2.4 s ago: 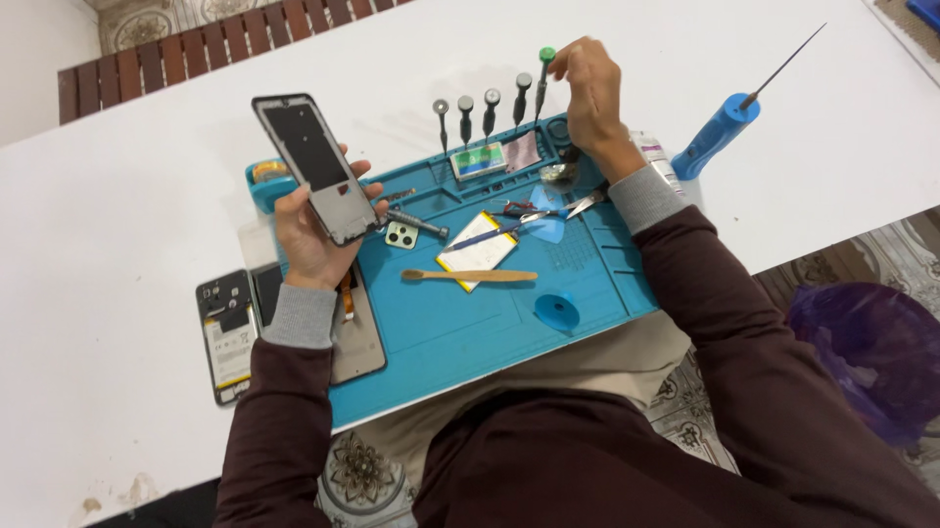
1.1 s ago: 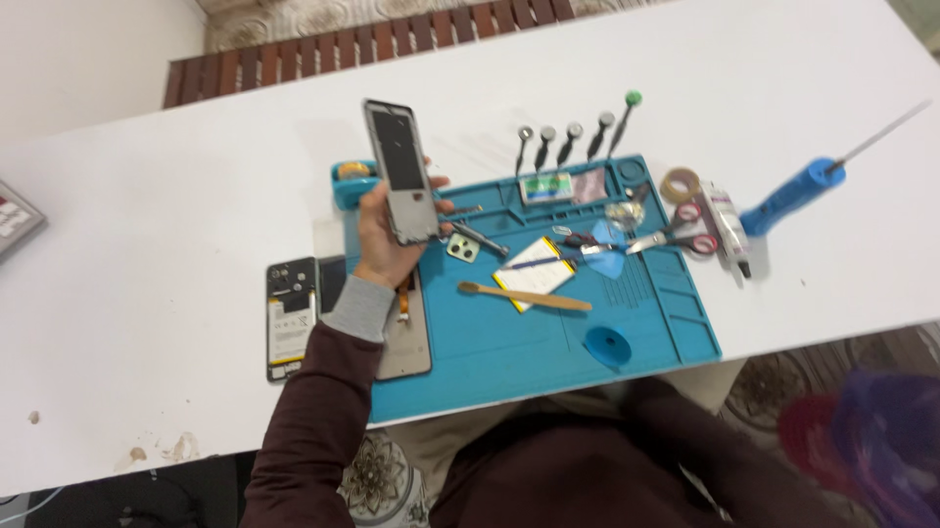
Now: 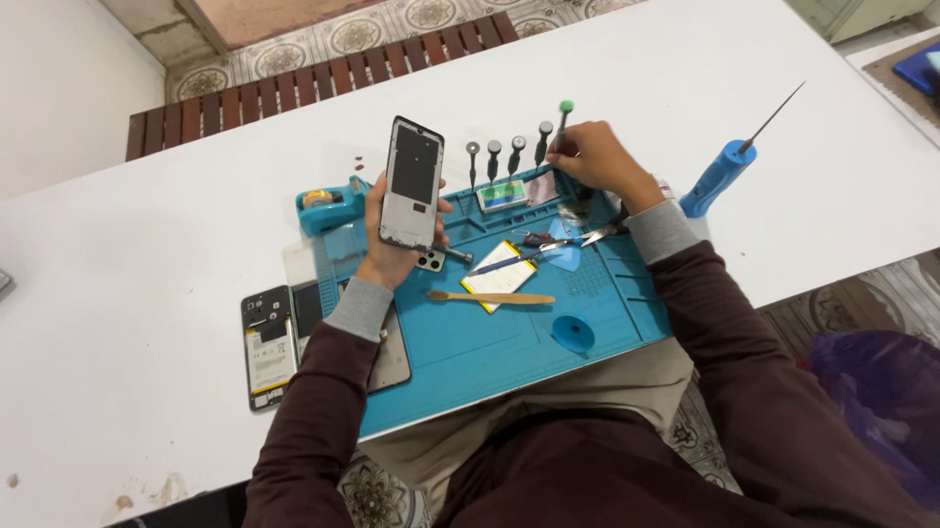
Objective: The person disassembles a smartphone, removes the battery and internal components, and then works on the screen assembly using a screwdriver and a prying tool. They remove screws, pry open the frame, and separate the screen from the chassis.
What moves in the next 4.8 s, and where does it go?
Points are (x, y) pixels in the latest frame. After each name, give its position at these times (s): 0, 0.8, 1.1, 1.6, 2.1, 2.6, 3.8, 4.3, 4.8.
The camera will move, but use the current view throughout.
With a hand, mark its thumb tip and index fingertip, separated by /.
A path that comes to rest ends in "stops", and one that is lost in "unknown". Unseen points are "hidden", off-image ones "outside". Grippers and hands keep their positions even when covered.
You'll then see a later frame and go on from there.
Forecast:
smartphone chassis frame: (411, 183) (433, 234) (447, 256) (448, 258) (446, 251) (441, 247) (420, 235) (406, 231) (413, 227)
green-capped precision screwdriver: (561, 132) (598, 127) (510, 228) (498, 233) (500, 227) (497, 235) (489, 238) (495, 214) (500, 222)
left hand: (379, 172)/(444, 177) (432, 240)/(430, 173) (431, 226)/(450, 183) (406, 212)/(452, 183) (402, 223)/(438, 181) (404, 231)/(430, 186) (375, 217)/(395, 167) (374, 212)/(392, 165) (460, 234)/(418, 185)
right hand: (535, 155)/(539, 147) (570, 108)/(548, 109) (488, 219)/(475, 197) (478, 231)/(467, 201) (478, 223)/(464, 190) (475, 227)/(463, 211) (482, 244)/(463, 231) (481, 220)/(473, 203) (481, 219)/(472, 208)

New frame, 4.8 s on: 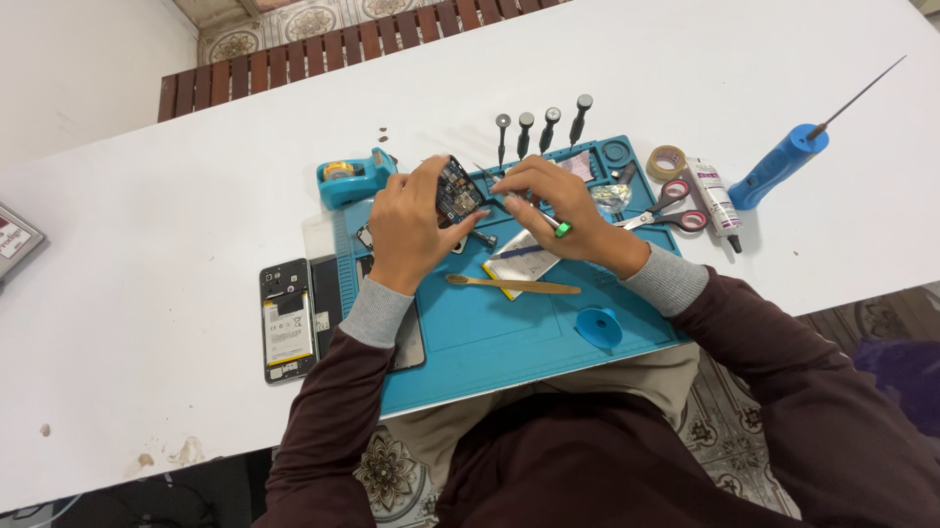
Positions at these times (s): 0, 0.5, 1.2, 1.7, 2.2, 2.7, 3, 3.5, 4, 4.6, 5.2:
smartphone chassis frame: (436, 205) (458, 216) (469, 229) (442, 224) (446, 229) (451, 237) (452, 242) (439, 230) (434, 232) (432, 231) (427, 237)
green-capped precision screwdriver: (529, 205) (525, 204) (529, 210) (533, 204) (514, 168) (507, 202) (505, 206) (509, 197) stops
blue phone motherboard: (457, 192) (473, 208) (478, 204) (436, 178) (436, 184) (446, 190) (448, 196) (427, 185) stops
left hand: (485, 214)/(444, 161) (496, 225)/(464, 193) (490, 215)/(462, 169) (426, 170)/(418, 160) (448, 179)/(431, 162) (457, 188)/(457, 190) (465, 196)/(460, 194) (443, 180)/(434, 179) (444, 183)/(433, 177) (452, 193)/(433, 177) (445, 188)/(433, 181)
right hand: (509, 200)/(499, 188) (496, 222)/(496, 190) (494, 220)/(491, 213) (522, 175)/(498, 191) (502, 213)/(494, 161) (493, 212)/(475, 185) (494, 216)/(477, 193) (499, 204)/(487, 186) stops

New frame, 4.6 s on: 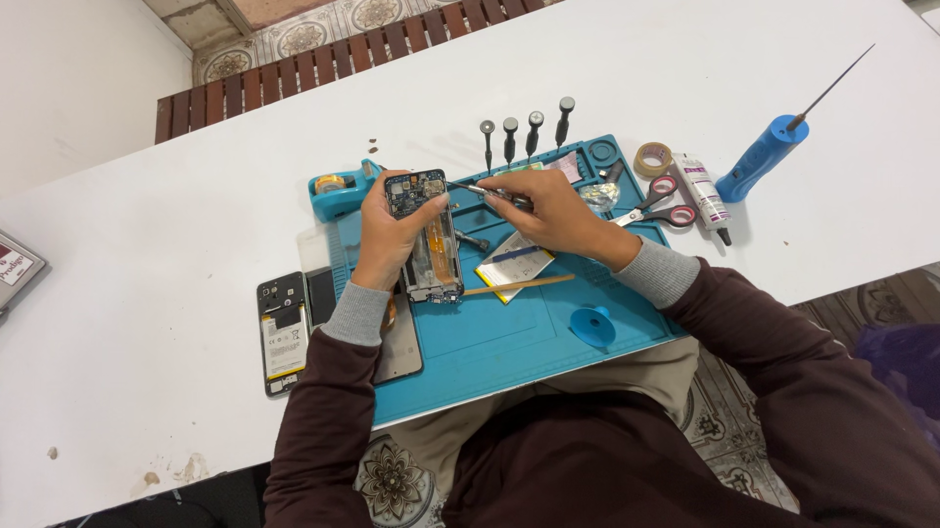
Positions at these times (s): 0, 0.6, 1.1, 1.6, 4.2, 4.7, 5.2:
smartphone chassis frame: (426, 238) (421, 245) (420, 247) (422, 248) (491, 233) stops
green-capped precision screwdriver: (501, 195) (500, 198) (500, 201) (501, 200) (515, 172) stops
blue phone motherboard: (416, 191) (415, 196) (415, 198) (417, 200) (465, 191) stops
right hand: (490, 203)/(478, 184) (490, 208)/(478, 190) (490, 210)/(478, 192) (489, 210)/(484, 196) (486, 207)/(516, 200) stops

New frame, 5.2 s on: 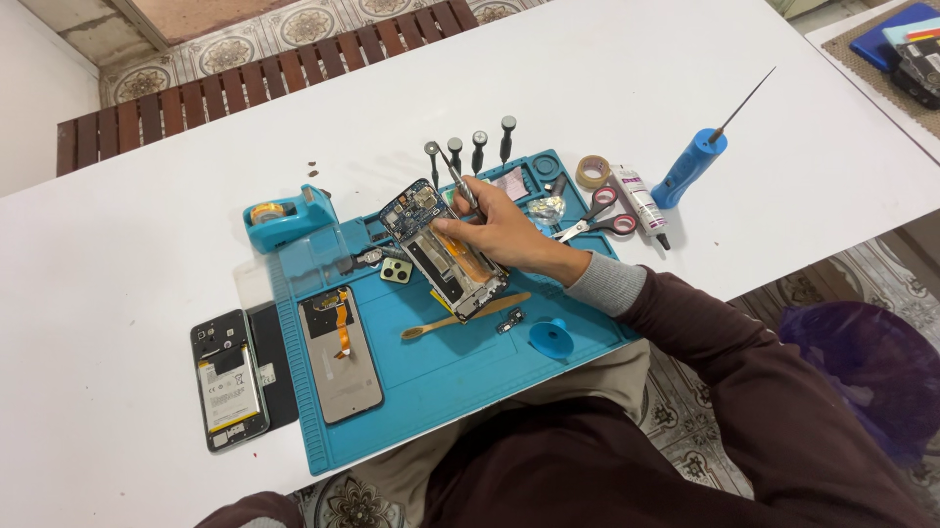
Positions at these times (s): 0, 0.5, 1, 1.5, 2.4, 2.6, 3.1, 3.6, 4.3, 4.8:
smartphone chassis frame: (444, 251) (443, 242) (424, 267) (401, 262) (394, 264) (395, 265) (388, 274) stops
green-capped precision screwdriver: (463, 188) (467, 178) (445, 212) (448, 202) (461, 206) (461, 205) (463, 210) stops
blue phone motherboard: (414, 210) (414, 199) (399, 225) (379, 219) (376, 223) (376, 223) (378, 231) stops
left hand: outside (324, 201)/(350, 197) (404, 227)/(410, 230) (398, 228)/(395, 221) (395, 223)/(391, 223) stops
right hand: (436, 223)/(466, 216) (438, 216)/(468, 209) (427, 249)/(449, 238) (447, 205)/(455, 225) (447, 213)/(454, 212) (449, 214)/(455, 210) (450, 220)/(459, 217) (445, 225)/(455, 223) stops

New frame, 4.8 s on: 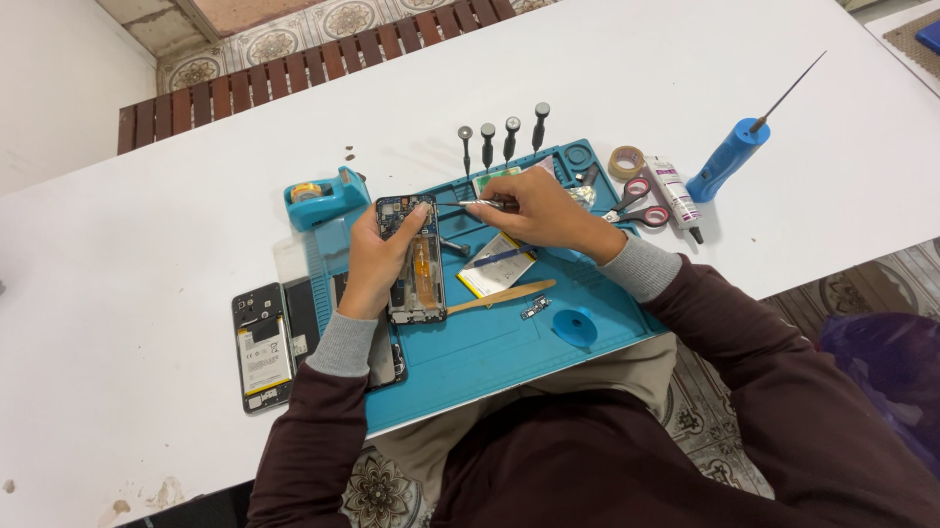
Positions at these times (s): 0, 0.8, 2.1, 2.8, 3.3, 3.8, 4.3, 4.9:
smartphone chassis frame: (416, 260) (417, 260) (414, 257) (415, 262) (415, 256) (462, 269) (462, 270) (475, 232)
green-capped precision screwdriver: (489, 202) (486, 206) (487, 202) (489, 207) (486, 196) (486, 203) (475, 221) (489, 176)
blue phone motherboard: (407, 217) (407, 215) (404, 214) (409, 218) (405, 214) (442, 223) (445, 226) (458, 186)
left hand: (422, 211)/(418, 211) (419, 208)/(418, 209) (419, 207)/(418, 206) (431, 218)/(420, 219) (422, 213)/(418, 209) (446, 228)/(447, 215) (451, 235)/(455, 232) (449, 228)/(446, 205)
right hand: (473, 212)/(484, 212) (468, 217)/(478, 216) (472, 212)/(481, 208) (473, 216)/(481, 211) (473, 204)/(482, 209) (467, 243)/(456, 185) (464, 240)/(458, 199) (476, 187)/(476, 200)

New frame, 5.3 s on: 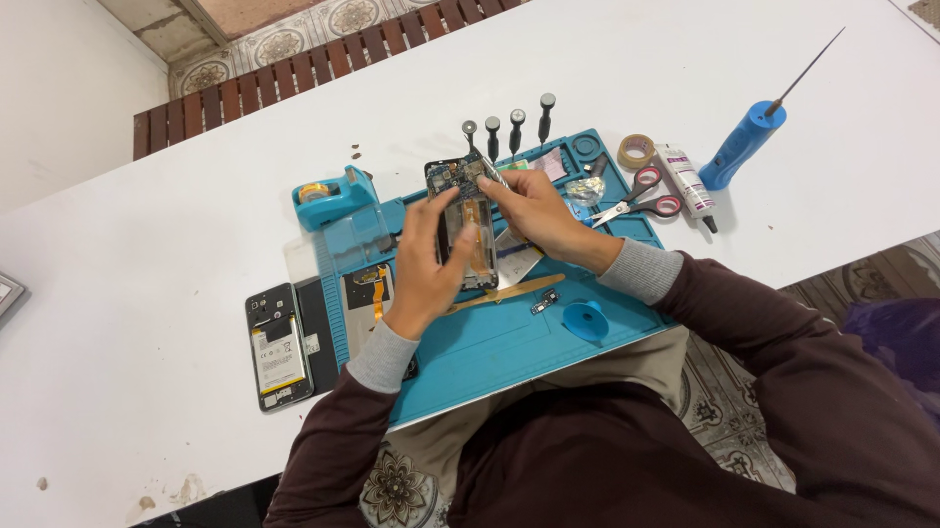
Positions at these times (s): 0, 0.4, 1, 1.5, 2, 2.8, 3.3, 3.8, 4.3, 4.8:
smartphone chassis frame: (464, 223) (463, 223) (470, 236) (473, 244) stops
blue phone motherboard: (455, 179) (454, 182) (445, 195) (450, 197) (454, 200) (454, 202) (456, 203) (453, 201) stops
left hand: (474, 228)/(456, 186) (483, 234)/(441, 180) (433, 209)/(446, 207) (431, 206)/(452, 215) (444, 217)/(453, 212) (464, 228)/(435, 185) (464, 226)/(440, 185) (455, 222)/(432, 185) (455, 222)/(437, 186) (449, 217)/(430, 183)
right hand: (480, 180)/(487, 204) (480, 190)/(482, 204) (473, 206)/(469, 180) (472, 210)/(472, 177) (480, 182)/(478, 180) (492, 183)/(478, 170) (490, 187)/(487, 184) (485, 179)/(481, 181) stops

